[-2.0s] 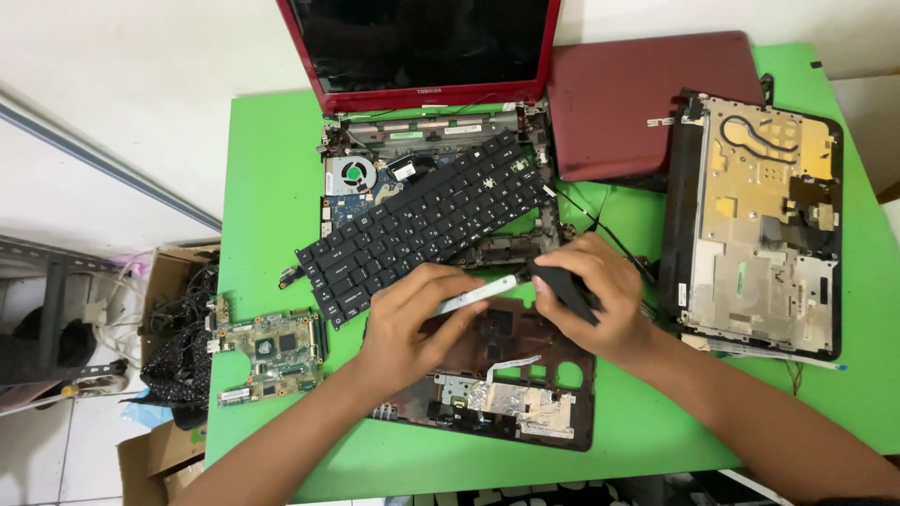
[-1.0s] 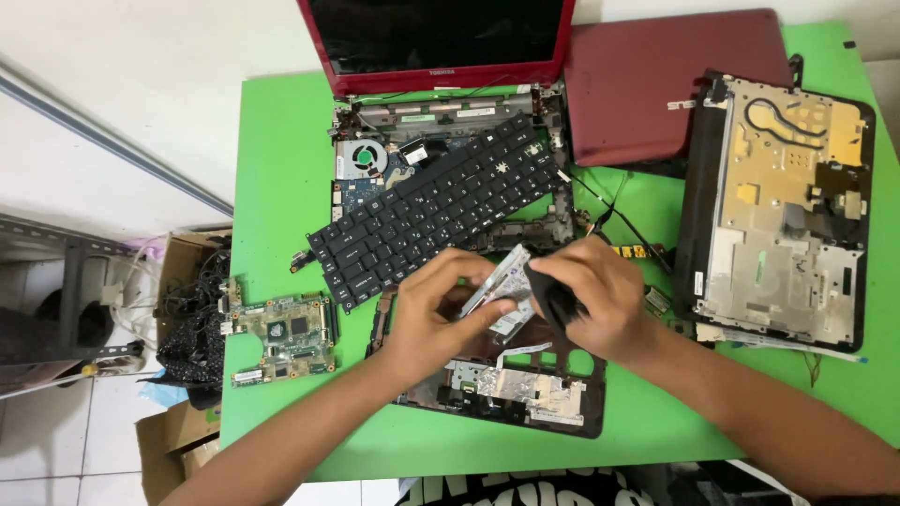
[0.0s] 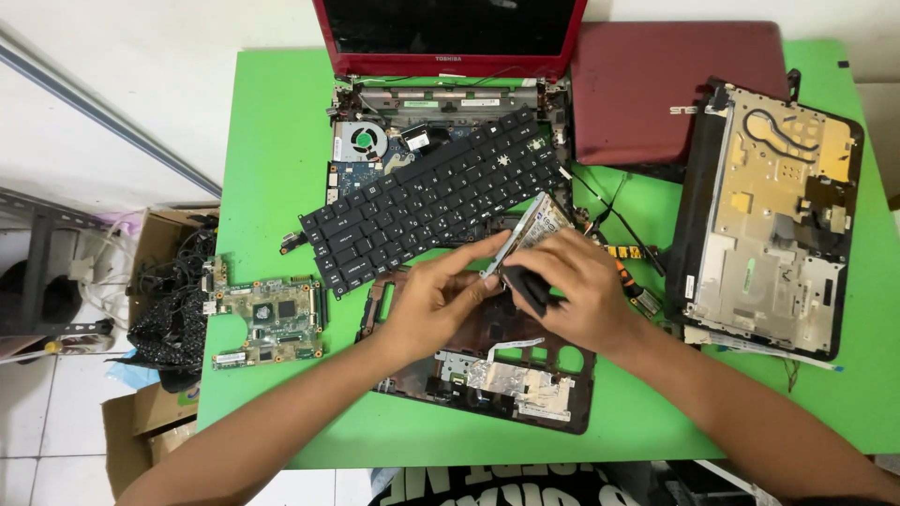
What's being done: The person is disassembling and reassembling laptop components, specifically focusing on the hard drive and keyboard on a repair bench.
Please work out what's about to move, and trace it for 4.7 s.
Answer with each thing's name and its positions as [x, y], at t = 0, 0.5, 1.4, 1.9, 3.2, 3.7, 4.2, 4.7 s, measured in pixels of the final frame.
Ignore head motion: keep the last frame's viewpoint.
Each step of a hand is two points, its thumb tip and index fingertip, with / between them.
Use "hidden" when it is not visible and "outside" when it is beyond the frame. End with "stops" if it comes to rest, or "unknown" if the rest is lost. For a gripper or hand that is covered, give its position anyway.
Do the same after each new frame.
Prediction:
silver laptop hard drive with white label: [532, 242] [529, 268] stops
black sponge block: [527, 288] [547, 262] [550, 251] [538, 267] [536, 275] [556, 247] [551, 256] [555, 249]
left hand: [494, 282]/[504, 238] [494, 291]/[506, 249] [501, 301]/[505, 245] [505, 312]/[502, 264] [505, 301]/[497, 274] [501, 298]/[494, 272] [503, 297]/[489, 274] [500, 303]/[498, 243]
right hand: [507, 280]/[505, 257] [523, 259]/[524, 240] [530, 248]/[535, 227] [521, 271]/[525, 243] [526, 276]/[519, 249] [544, 251]/[550, 226] [532, 258]/[545, 233] [533, 255]/[546, 230]

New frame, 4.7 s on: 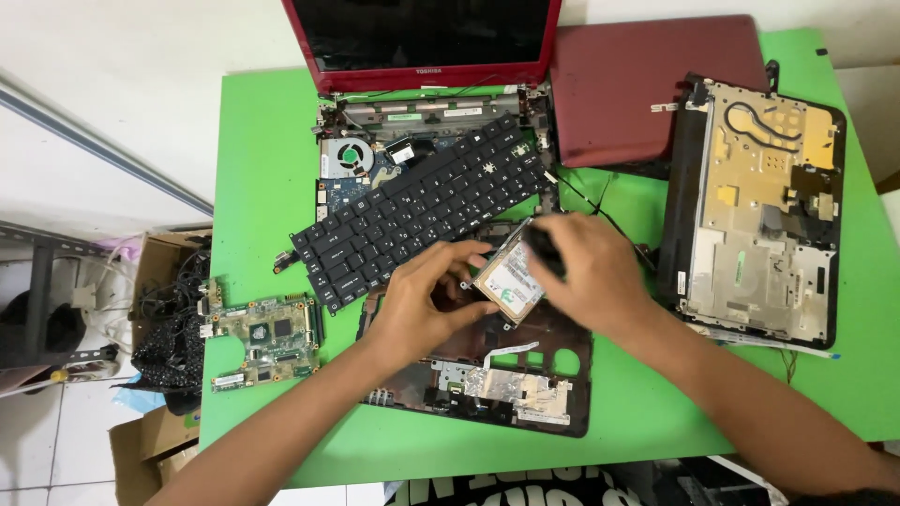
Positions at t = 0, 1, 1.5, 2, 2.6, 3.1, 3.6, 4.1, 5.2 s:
black sponge block: [544, 250] [496, 320] [499, 313] [503, 300] [538, 258] [516, 281] [531, 269] [527, 282] [565, 259]
left hand: [491, 307]/[485, 248] [479, 328]/[488, 266] [475, 321]/[489, 262] [479, 321]/[490, 265] [479, 320]/[488, 269] [480, 319]/[489, 269] [479, 318]/[488, 270] [480, 319]/[487, 270] [489, 328]/[495, 265]
right hand: [523, 257]/[534, 231] [501, 327]/[491, 302] [501, 319]/[498, 295] [501, 314]/[507, 286] [520, 267]/[541, 241] [510, 297]/[520, 270] [527, 285]/[531, 255] [524, 300]/[526, 270] [549, 260]/[540, 237]

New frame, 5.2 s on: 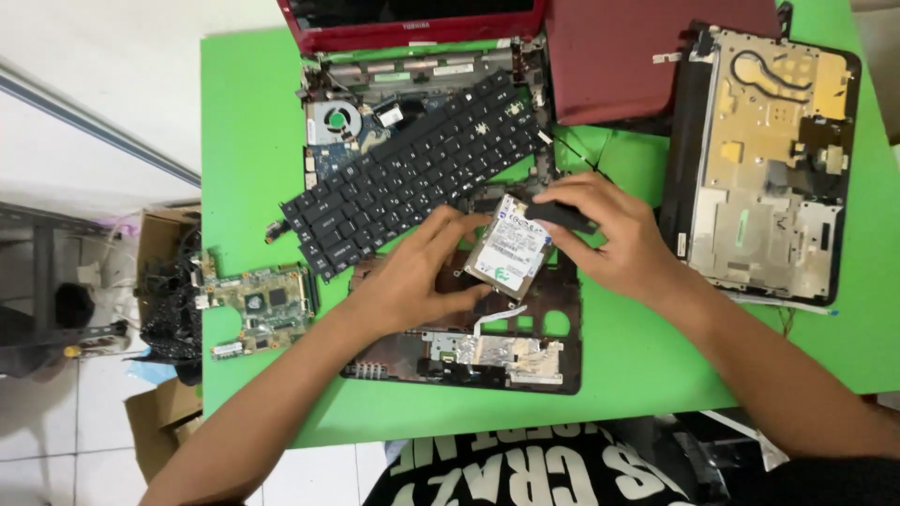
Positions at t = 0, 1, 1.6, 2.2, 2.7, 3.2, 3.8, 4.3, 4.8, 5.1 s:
black sponge block: [561, 216] [519, 255] [553, 224] [520, 284] [521, 290] [521, 284] [531, 294] [538, 288] [561, 234] [539, 284]
right hand: [545, 219]/[535, 194] [531, 261]/[511, 244] [547, 233]/[543, 209] [519, 294]/[510, 269] [520, 301]/[512, 278] [518, 296]/[516, 273] [521, 307]/[519, 285] [532, 300]/[524, 278] [550, 254]/[554, 221] [537, 301]/[525, 277]

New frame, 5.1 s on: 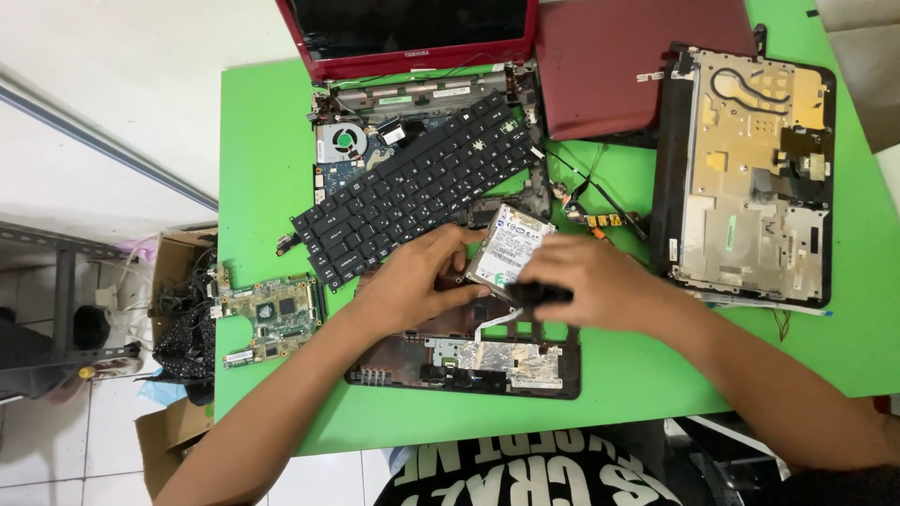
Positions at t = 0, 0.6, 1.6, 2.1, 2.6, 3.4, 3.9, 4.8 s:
black sponge block: [537, 294] [542, 294] [542, 282] [581, 213] [583, 211] [540, 266] [546, 264] [563, 233]
left hand: [477, 292]/[480, 243] [478, 293]/[483, 240] [477, 294]/[482, 241] [520, 317]/[510, 255] [516, 304]/[505, 262] [491, 286]/[488, 256] [495, 292]/[489, 271] [491, 291]/[486, 277]
right hand: [536, 311]/[524, 287] [543, 307]/[533, 280] [542, 299]/[532, 271] [559, 221]/[574, 201] [559, 212]/[571, 196] [512, 266]/[521, 246] [529, 266]/[529, 245] [545, 232]/[546, 212]

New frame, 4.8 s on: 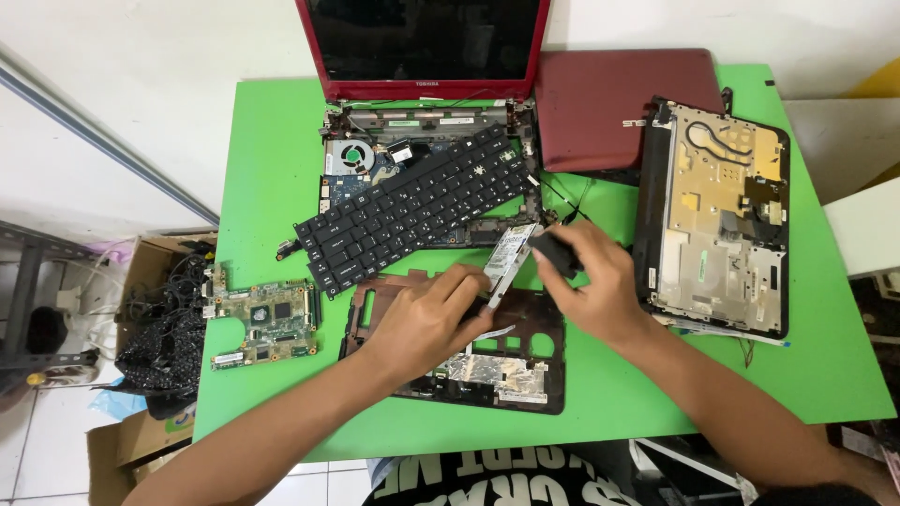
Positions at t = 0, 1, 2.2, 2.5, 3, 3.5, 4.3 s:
silver laptop hard drive with white label: [509, 261] [513, 261] [508, 261] [509, 261] [511, 261] [511, 281] [498, 274]
black sponge block: [555, 254] [523, 317] [561, 253] [576, 237] [574, 230] [569, 229] [566, 262]
left hand: [486, 305]/[482, 291] [486, 305]/[481, 292] [484, 303]/[497, 291] [482, 304]/[495, 293] [480, 302]/[492, 293] [469, 284]/[482, 278] [481, 291]/[501, 268]
right hand: [538, 253]/[541, 234] [508, 319]/[502, 297] [539, 250]/[552, 230] [554, 231]/[563, 216] [554, 230]/[566, 213] [548, 238]/[539, 223] [539, 265]/[530, 248]

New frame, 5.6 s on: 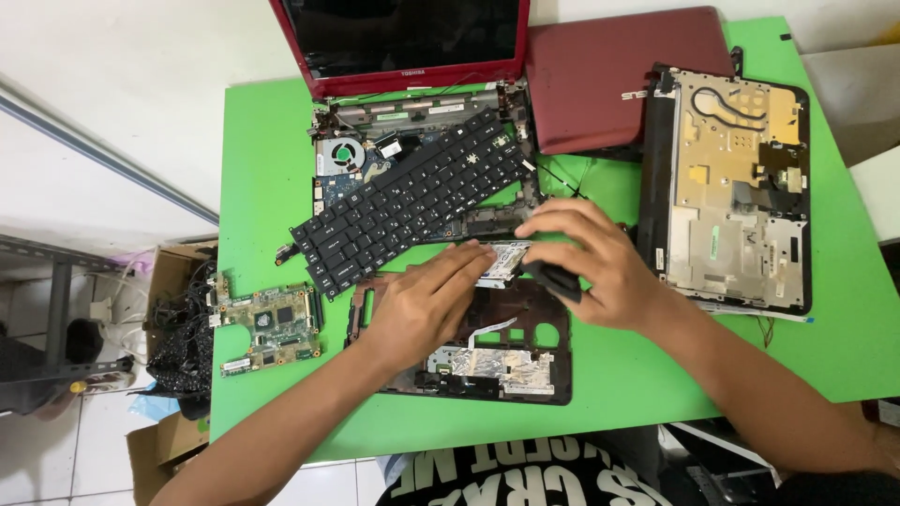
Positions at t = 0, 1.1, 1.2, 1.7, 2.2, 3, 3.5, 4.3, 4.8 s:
black sponge block: [554, 280] [536, 310] [544, 293] [553, 268] [557, 272] [553, 264] [547, 265] [546, 256] [544, 251]
left hand: [473, 278]/[493, 262] [487, 286]/[498, 276] [483, 283]/[495, 277] [478, 281]/[489, 276] [474, 276]/[484, 271] [473, 280]/[482, 259] [471, 276]/[481, 262] [471, 278]/[488, 271] [489, 304]/[500, 291]
right hand: [536, 266]/[519, 259] [516, 302]/[502, 291] [529, 277]/[512, 271] [537, 260]/[523, 249] [532, 275]/[529, 255] [528, 258]/[522, 244] [524, 257]/[514, 244] [525, 259]/[521, 241] [524, 260]/[517, 248]

